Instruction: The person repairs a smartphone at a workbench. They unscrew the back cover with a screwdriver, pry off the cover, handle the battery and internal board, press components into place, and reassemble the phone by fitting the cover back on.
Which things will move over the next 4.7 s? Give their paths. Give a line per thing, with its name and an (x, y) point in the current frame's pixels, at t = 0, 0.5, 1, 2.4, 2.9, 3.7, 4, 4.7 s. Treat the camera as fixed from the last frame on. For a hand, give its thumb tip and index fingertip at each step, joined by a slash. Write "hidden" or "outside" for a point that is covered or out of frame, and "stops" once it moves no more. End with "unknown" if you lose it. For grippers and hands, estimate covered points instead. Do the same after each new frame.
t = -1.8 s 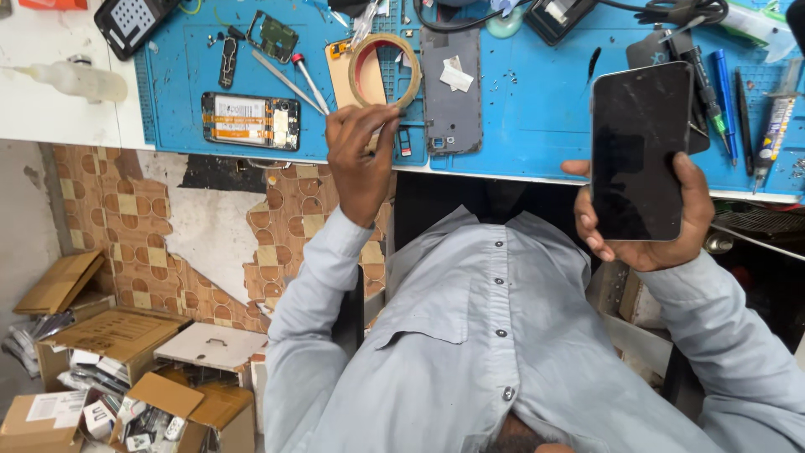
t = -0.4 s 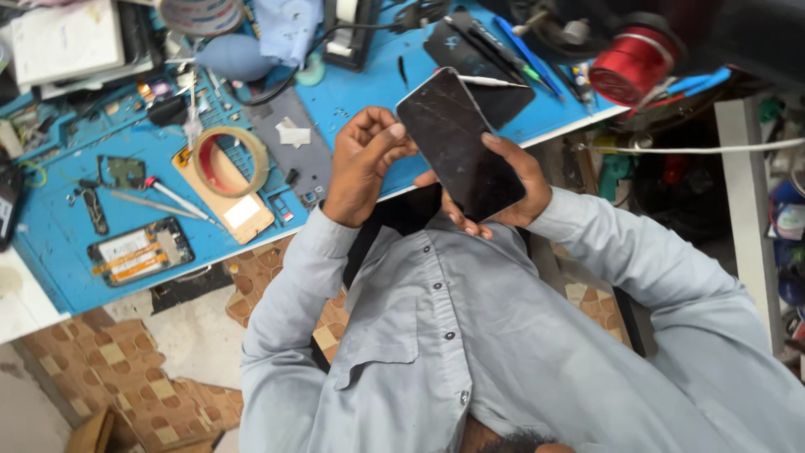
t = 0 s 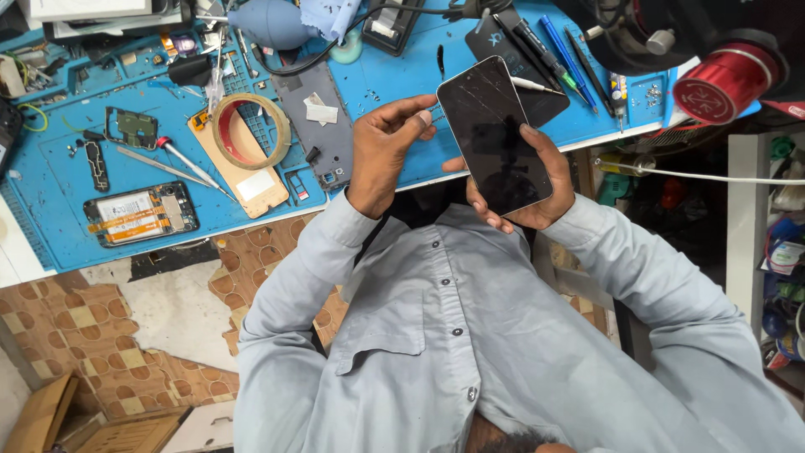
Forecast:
smartphone with cracked screen: (494, 136) (500, 130) (471, 216) (433, 208) (421, 218) (425, 205) stops
flat black card: (521, 69) (521, 69) (521, 69) (521, 69) (521, 69) (509, 39) (511, 9) (526, 83)
small red-capped silver screwdriver: (531, 84) (531, 84) (531, 84) (531, 84) (531, 84) (549, 18) outside (558, 59)
blue pen-shaped tool: (566, 60) (566, 60) (566, 60) (566, 60) (566, 60) (573, 31) (577, 15) (568, 85)
small SIM tray: hidden (426, 113) (562, 126) (640, 86) stops
left hand: (428, 112)/(434, 95) (406, 118)/(416, 102) (554, 116)/(558, 105) (390, 212)/(405, 197) (387, 218)/(394, 208) (392, 208)/(398, 197) (387, 205)/(398, 195) (396, 207)/(404, 198)
right hand: (531, 119)/(448, 166) (540, 114)/(452, 156) (487, 179)/(426, 221) (560, 94)/(550, 68) outside (520, 15)/outside (501, 86)/(497, 37) (502, 88)/(506, 75)

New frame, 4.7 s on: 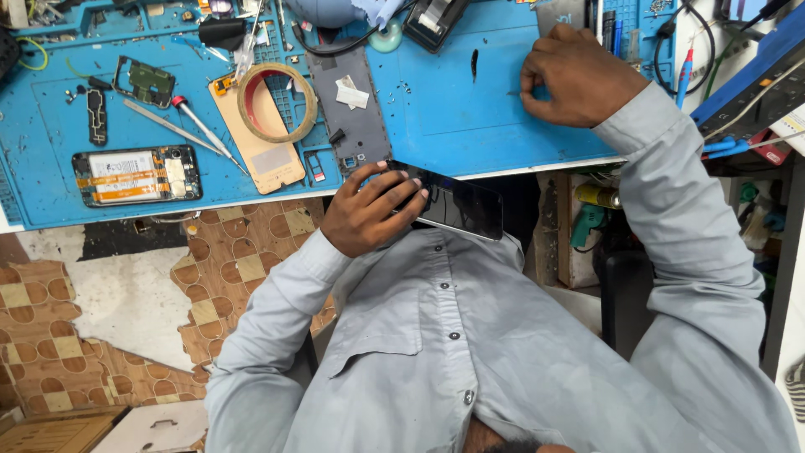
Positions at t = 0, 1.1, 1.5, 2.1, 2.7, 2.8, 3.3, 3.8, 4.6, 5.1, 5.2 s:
smartphone with cracked screen: (445, 201) (490, 215) (489, 222) (492, 221) (489, 219) (488, 222) (481, 206) (474, 134) (477, 108) stops
left hand: (413, 202)/(424, 193) (442, 200)/(441, 201) (446, 208)/(444, 217) (441, 204)/(445, 224) (450, 219)/(441, 215) (459, 231)/(440, 214) (480, 251)/(468, 224) (495, 150)/(496, 133) (512, 121)/(509, 95) (514, 110)/(520, 83) (518, 114)/(518, 86)
right hand: (526, 101)/(530, 90) (488, 230)/(466, 182) (487, 242)/(469, 183) (490, 241)/(479, 174) (484, 237)/(473, 176) (481, 235)/(467, 181) (477, 200)/(461, 167) (531, 95)/(523, 90) (526, 133)/(541, 115) (531, 134)/(556, 117) (532, 133)/(559, 121)

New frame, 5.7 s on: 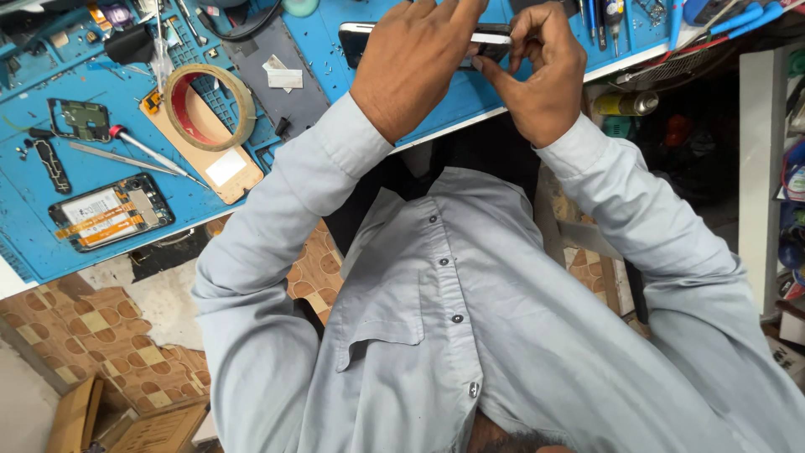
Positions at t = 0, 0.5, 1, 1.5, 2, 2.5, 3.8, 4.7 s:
smartphone with cracked screen: (428, 44) (433, 45) (473, 69) (468, 69) (464, 77) (449, 101) (412, 53) (409, 59)
left hand: (469, 45)/(468, 10) (475, 49)/(465, 29) (454, 77)/(468, 37) (445, 80)/(451, 51) (440, 84)/(442, 57) (428, 93)/(426, 74) (416, 100)/(373, 18) (336, 61)/(409, 15)
right hand: (474, 58)/(513, 40) (478, 54)/(523, 30) (482, 74)/(499, 50) (480, 75)/(497, 51) (476, 81)/(498, 53) (475, 89)/(491, 71) (449, 66)/(474, 26) (428, 88)/(451, 53)

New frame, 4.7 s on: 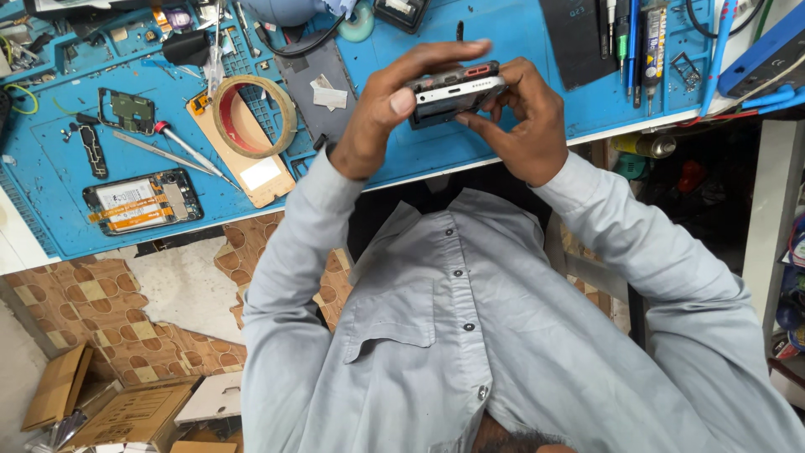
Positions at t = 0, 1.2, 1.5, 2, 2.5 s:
smartphone with cracked screen: (453, 94) (396, 76) (407, 87) (413, 80) (414, 83)
black and silver phone back frame: (455, 97) (398, 79) (410, 90) (417, 75) (418, 74)
left hand: (398, 99)/(460, 59) (299, 49)/(400, 17) (308, 59)/(416, 21) (308, 71)/(385, 13) (325, 94)/(357, 52)
right hand: (462, 117)/(488, 89) (464, 116)/(481, 88) (474, 125)/(487, 92) (459, 160)/(488, 72) (480, 143)/(492, 49)

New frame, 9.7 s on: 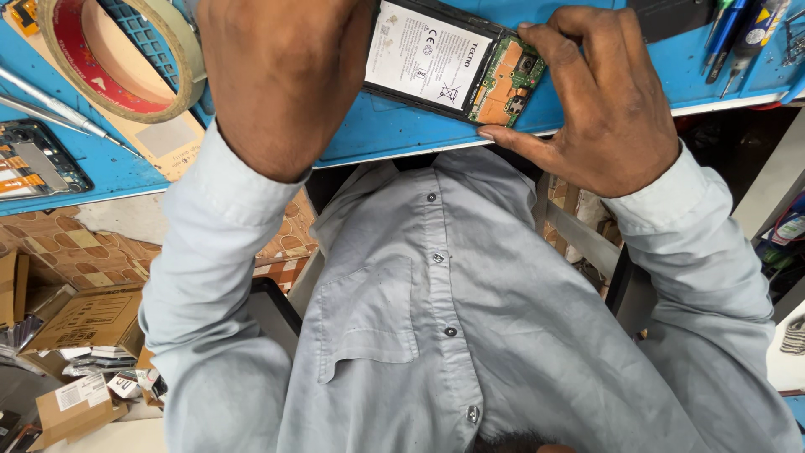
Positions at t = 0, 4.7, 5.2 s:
smartphone with cracked screen: (447, 62) (445, 64) (494, 53)
right hand: (489, 141)/(538, 35) (515, 90)/(515, 45) (578, 56)/(574, 13)

